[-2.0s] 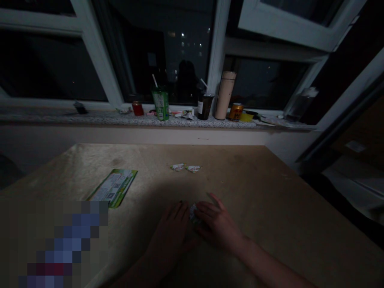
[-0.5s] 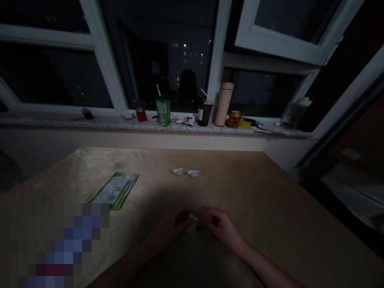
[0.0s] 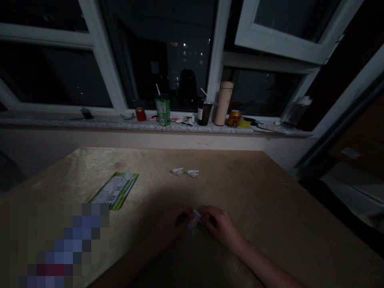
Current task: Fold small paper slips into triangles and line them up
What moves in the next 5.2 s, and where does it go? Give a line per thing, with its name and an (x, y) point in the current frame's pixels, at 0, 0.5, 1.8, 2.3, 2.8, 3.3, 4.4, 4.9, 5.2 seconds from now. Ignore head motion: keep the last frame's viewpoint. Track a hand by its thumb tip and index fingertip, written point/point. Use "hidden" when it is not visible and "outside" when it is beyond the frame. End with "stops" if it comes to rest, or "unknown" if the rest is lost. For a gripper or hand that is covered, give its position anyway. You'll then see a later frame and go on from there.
left hand: (191, 221)/(194, 219) (190, 221)/(197, 218) (193, 235)/(197, 227) (193, 230)/(195, 229) (191, 233)/(193, 221) (189, 221)/(189, 219) (188, 215)/(186, 217) (203, 255)/(203, 227) (209, 270)/(199, 230)
right hand: (203, 219)/(201, 220) (201, 222)/(199, 223) (200, 232)/(200, 231) (199, 234)/(200, 233) (199, 225)/(197, 225) (199, 217)/(200, 218) (200, 214)/(199, 215) stops

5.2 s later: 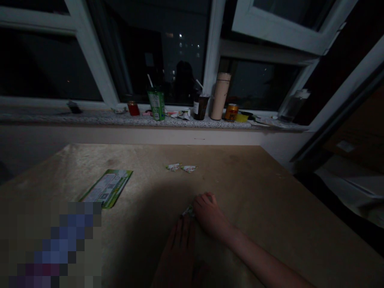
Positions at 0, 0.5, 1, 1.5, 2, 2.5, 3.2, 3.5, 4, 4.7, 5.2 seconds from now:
left hand: (205, 264)/(195, 225) (204, 266)/(197, 223) (204, 266)/(193, 222) (202, 256)/(194, 215) (199, 261)/(194, 213) (202, 261)/(197, 215) (199, 262)/(198, 215) (199, 267)/(198, 215) (192, 254)/(196, 215) (186, 226)/(192, 216) (185, 214)/(185, 212)
right hand: (197, 211)/(195, 210) (195, 211)/(195, 211) (195, 210)/(196, 210) (197, 210)/(198, 213) (199, 210)/(202, 209) (200, 212)/(201, 208) (199, 215)/(201, 212) (199, 215)/(201, 213) (199, 215)/(201, 212) (196, 217)/(202, 215) (193, 217)/(198, 216)

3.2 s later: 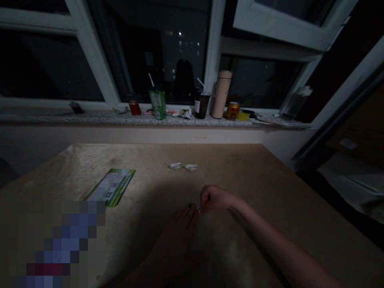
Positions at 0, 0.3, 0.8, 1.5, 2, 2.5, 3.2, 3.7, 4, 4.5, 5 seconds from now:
small green and white paper slip: (199, 210) (198, 209) (198, 209) (196, 208) (191, 209) (190, 209) (189, 209) (191, 207) stops
left hand: (202, 258)/(200, 213) (202, 263)/(200, 213) (196, 251)/(199, 213) (189, 224)/(195, 214) (188, 212)/(187, 210) (185, 213)/(186, 206) (183, 212)/(186, 206) (189, 212)/(187, 207) stops
right hand: (202, 213)/(204, 210) (202, 213)/(204, 211) (201, 213)/(204, 210) (198, 214)/(204, 212) (196, 215)/(200, 214) (195, 215)/(201, 212) (190, 217)/(201, 211) (190, 215)/(201, 211) (194, 213)/(201, 212) (196, 213)/(202, 209) (197, 217)/(200, 209)

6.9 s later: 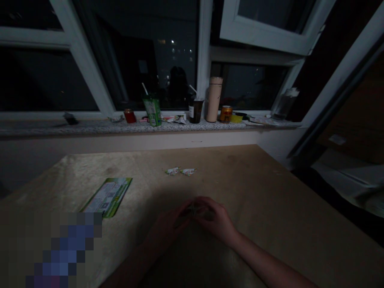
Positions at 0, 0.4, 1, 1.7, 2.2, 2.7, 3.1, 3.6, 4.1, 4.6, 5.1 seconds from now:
small green and white paper slip: (194, 211) (192, 212) (192, 212) (191, 215) (191, 213) (191, 215) (192, 217) (193, 220) (195, 219) (195, 222) (191, 221)
left hand: (187, 220)/(192, 203) (187, 220)/(193, 206) (185, 221)/(192, 207) (186, 216)/(192, 209) (194, 222)/(191, 207) (197, 224)/(197, 221) (198, 224)/(195, 230) (198, 225)/(193, 234) (197, 222)/(195, 230) (191, 212)/(187, 229) (187, 212)/(191, 217)
right hand: (194, 219)/(193, 204) (193, 220)/(192, 210) (198, 219)/(189, 207) (199, 215)/(189, 210) (192, 216)/(192, 216) (192, 215)/(195, 221) (194, 214)/(197, 222) (191, 213)/(193, 219) (193, 211)/(195, 219) (193, 208)/(195, 216) (193, 216)/(194, 227)

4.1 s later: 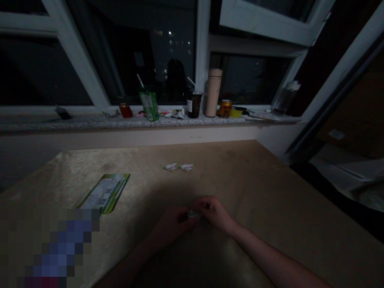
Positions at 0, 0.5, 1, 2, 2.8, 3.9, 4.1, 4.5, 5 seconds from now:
small green and white paper slip: (193, 214) (194, 217) (189, 216) (190, 215) (192, 207) (189, 213) (190, 218) (192, 219) (194, 223)
left hand: (196, 217)/(194, 225) (190, 207)/(186, 224) (186, 208)/(189, 212) (187, 206)/(191, 212) (190, 210)/(188, 222) (197, 221)/(189, 235) (198, 224)/(189, 235) (197, 219)/(192, 232) (190, 212)/(190, 223)
right hand: (191, 207)/(193, 214) (192, 203)/(193, 211) (191, 211)/(192, 222) (188, 222)/(199, 232) (191, 216)/(197, 230) (191, 208)/(193, 223) (190, 209)/(195, 219) (191, 211)/(197, 222) (191, 211)/(193, 220)

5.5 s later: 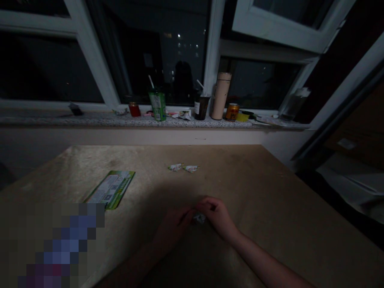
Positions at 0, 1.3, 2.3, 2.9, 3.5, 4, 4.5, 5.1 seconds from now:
left hand: (194, 211)/(198, 217) (192, 213)/(196, 208) (190, 215)/(195, 213) (190, 214)/(194, 214) (190, 215)/(195, 212) stops
right hand: (195, 206)/(196, 210) (196, 208)/(195, 211) (199, 217)/(192, 214) stops

